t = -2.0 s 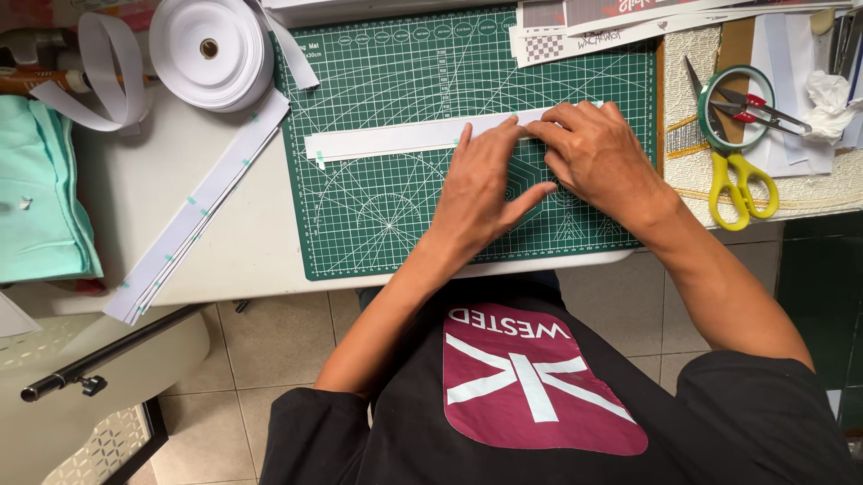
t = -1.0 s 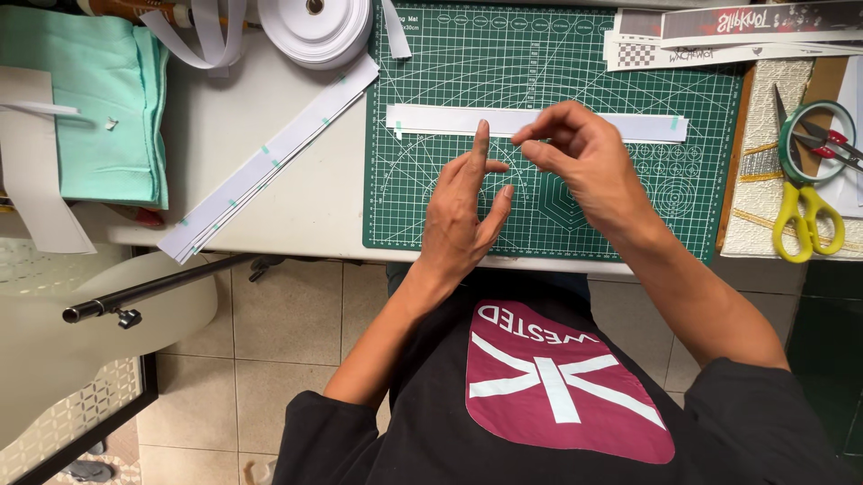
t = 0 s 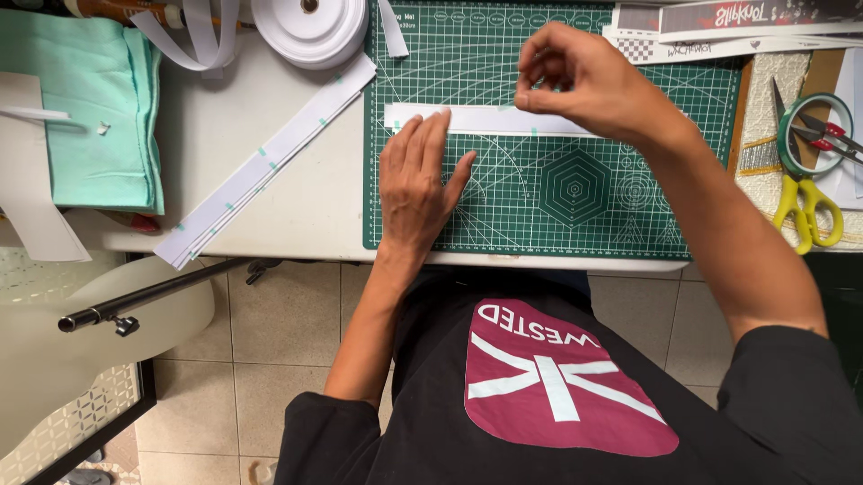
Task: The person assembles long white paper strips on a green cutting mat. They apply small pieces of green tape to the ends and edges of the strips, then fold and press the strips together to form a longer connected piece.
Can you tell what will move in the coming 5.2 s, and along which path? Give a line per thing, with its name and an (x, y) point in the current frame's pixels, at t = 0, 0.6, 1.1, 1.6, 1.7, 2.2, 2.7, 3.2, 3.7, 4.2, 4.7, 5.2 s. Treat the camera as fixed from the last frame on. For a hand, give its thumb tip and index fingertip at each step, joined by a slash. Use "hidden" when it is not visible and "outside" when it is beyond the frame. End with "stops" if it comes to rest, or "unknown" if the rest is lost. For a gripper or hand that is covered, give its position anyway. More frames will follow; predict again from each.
left hand: (477, 157)/(445, 114) (507, 187)/(467, 130) (509, 185)/(464, 130) stops
right hand: (518, 99)/(521, 73) (445, 83)/(460, 72) (441, 97)/(459, 86) (431, 101)/(451, 89) (431, 101)/(449, 89) (432, 98)/(450, 89) (437, 95)/(446, 84) (458, 108)/(458, 88) stops

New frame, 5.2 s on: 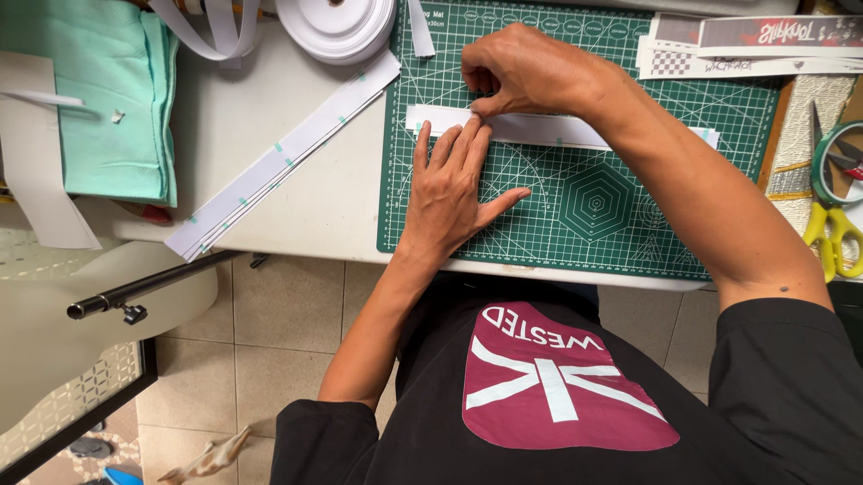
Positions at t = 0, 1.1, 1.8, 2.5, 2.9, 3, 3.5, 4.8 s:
left hand: (530, 196)/(481, 127) (522, 192)/(477, 125) (472, 164)/(462, 120) (519, 221)/(498, 162) (517, 222)/(510, 166) (514, 215)/(514, 164) (498, 176)/(497, 168) (489, 190)/(494, 161)
right hand: (477, 111)/(484, 88) (588, 147)/(583, 126) (577, 175)/(576, 142) (535, 199)/(541, 171) (524, 199)/(538, 171) (526, 198)/(543, 173) (546, 177)/(565, 156) (757, 121)/(765, 113)

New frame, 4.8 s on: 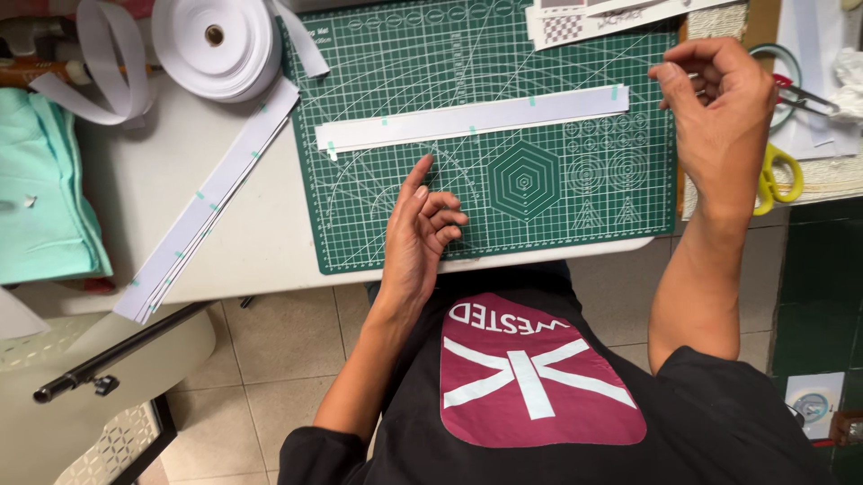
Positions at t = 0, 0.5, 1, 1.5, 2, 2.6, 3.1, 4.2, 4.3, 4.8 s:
left hand: (425, 189)/(429, 158) (535, 194)/(543, 153) (530, 184)/(537, 143) (544, 186)/(548, 146) (568, 184)/(581, 145) (564, 180)/(578, 142) (564, 174)/(580, 138) (562, 167)/(578, 135) (562, 167)/(579, 136) (556, 164)/(582, 136)
right hand: (664, 66)/(671, 56) (645, 103)/(651, 94) (603, 128)/(604, 119) (637, 129)/(628, 135) (630, 117)/(636, 101) (632, 97)/(630, 71) (598, 107)/(589, 78) (579, 112)/(586, 89) stops

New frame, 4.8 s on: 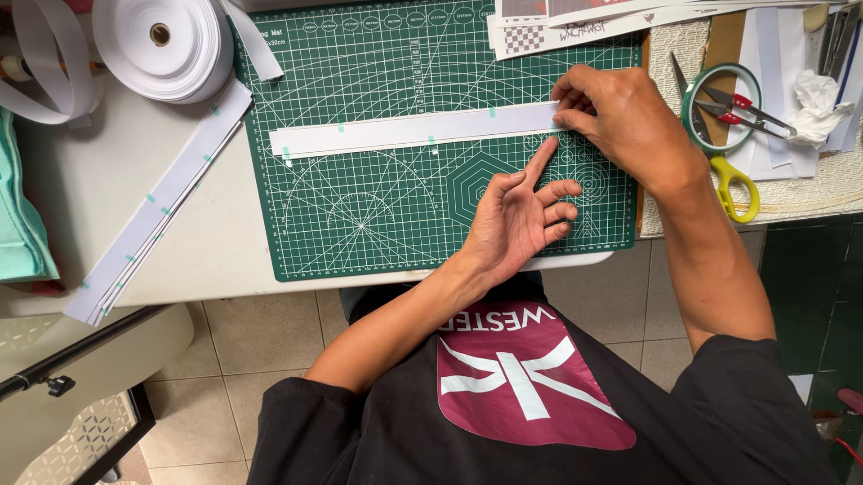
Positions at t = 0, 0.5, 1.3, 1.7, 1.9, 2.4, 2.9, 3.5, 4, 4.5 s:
left hand: (524, 172)/(555, 142) (525, 172)/(557, 143) (545, 171)/(573, 141) (544, 171)/(572, 142) (543, 169)/(573, 141) (540, 165)/(577, 140) (538, 165)/(576, 140) (553, 175)/(589, 150) (533, 141)/(550, 120) (532, 145)/(552, 118)
right hand: (555, 115)/(559, 95) (560, 111)/(564, 92) (574, 109)/(576, 91) (574, 112)/(577, 96) (575, 112)/(577, 95) (574, 116)/(577, 98) (571, 119)/(574, 98) (568, 118)/(572, 98) (570, 120)/(572, 98) (573, 121)/(575, 107)

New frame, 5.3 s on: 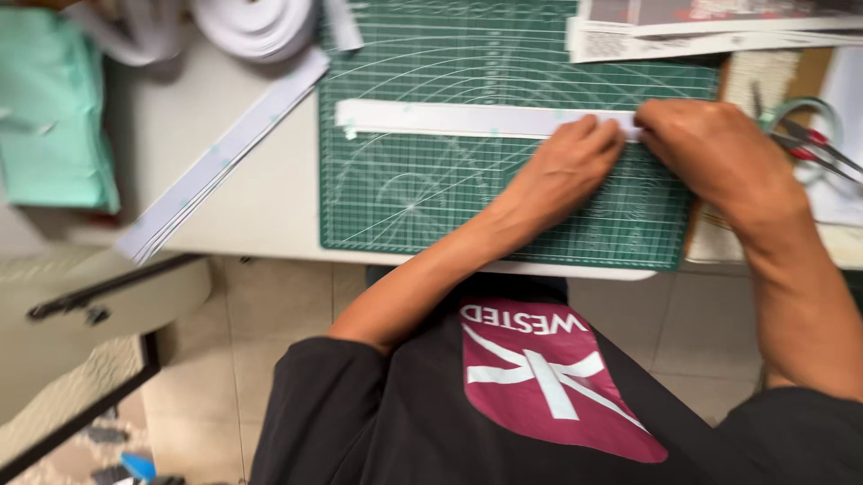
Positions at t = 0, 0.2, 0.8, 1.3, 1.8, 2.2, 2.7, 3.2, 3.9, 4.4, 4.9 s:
red-handled thread snips: (817, 148) (817, 148) (817, 148) (817, 148) (817, 148) (817, 148) (817, 148) (817, 148) (817, 148) (811, 146) (835, 160)
left hand: (597, 163)/(611, 137) (600, 158)/(616, 128) (601, 155)/(617, 128) (602, 159)/(617, 125) (599, 158)/(614, 127) (601, 155)/(614, 125) (602, 161)/(612, 131) (603, 168)/(609, 134) (552, 246)/(550, 234) (523, 209)/(500, 212) (537, 209)/(515, 209)
right hand: (646, 138)/(652, 129) (641, 134)/(648, 121) (670, 129)/(673, 115) (642, 176)/(640, 139) (642, 174)/(640, 140) (649, 168)/(643, 140) (647, 170)/(644, 140) (622, 207)/(629, 185) (814, 180)/(845, 161) (782, 163)/(806, 142) (779, 161)/(820, 156)

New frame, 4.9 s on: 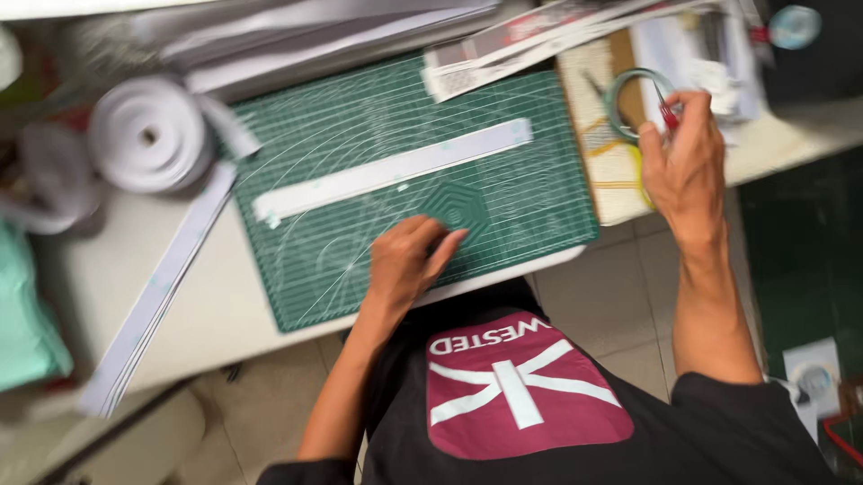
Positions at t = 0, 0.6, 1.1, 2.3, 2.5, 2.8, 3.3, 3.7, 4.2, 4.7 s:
green tape roll: (638, 105) (627, 99) (450, 253) (430, 241) (444, 253) (441, 265) (441, 281) (440, 287) (415, 280) (422, 285)
red-handled thread snips: (667, 110) (664, 147) (514, 272) (502, 236) (502, 231) (500, 219) (493, 217) (494, 206) (477, 192) (451, 216)
left hand: (463, 233)/(445, 240) (506, 261)/(482, 238) (493, 294)/(414, 203) (473, 265)/(435, 199) (488, 277)/(452, 205) (487, 289)/(450, 212) (477, 284)/(448, 206) (474, 287)/(450, 207) (436, 276)/(420, 188) (443, 289)/(431, 198)
right hand: (639, 124)/(666, 110) (625, 156)/(638, 147) (486, 289)/(491, 281) (465, 231)/(468, 216) (468, 219)/(475, 209) (465, 215)/(470, 203) (455, 217)/(458, 205) (456, 214)/(450, 187) (486, 173)/(460, 191) (451, 216)/(447, 215)

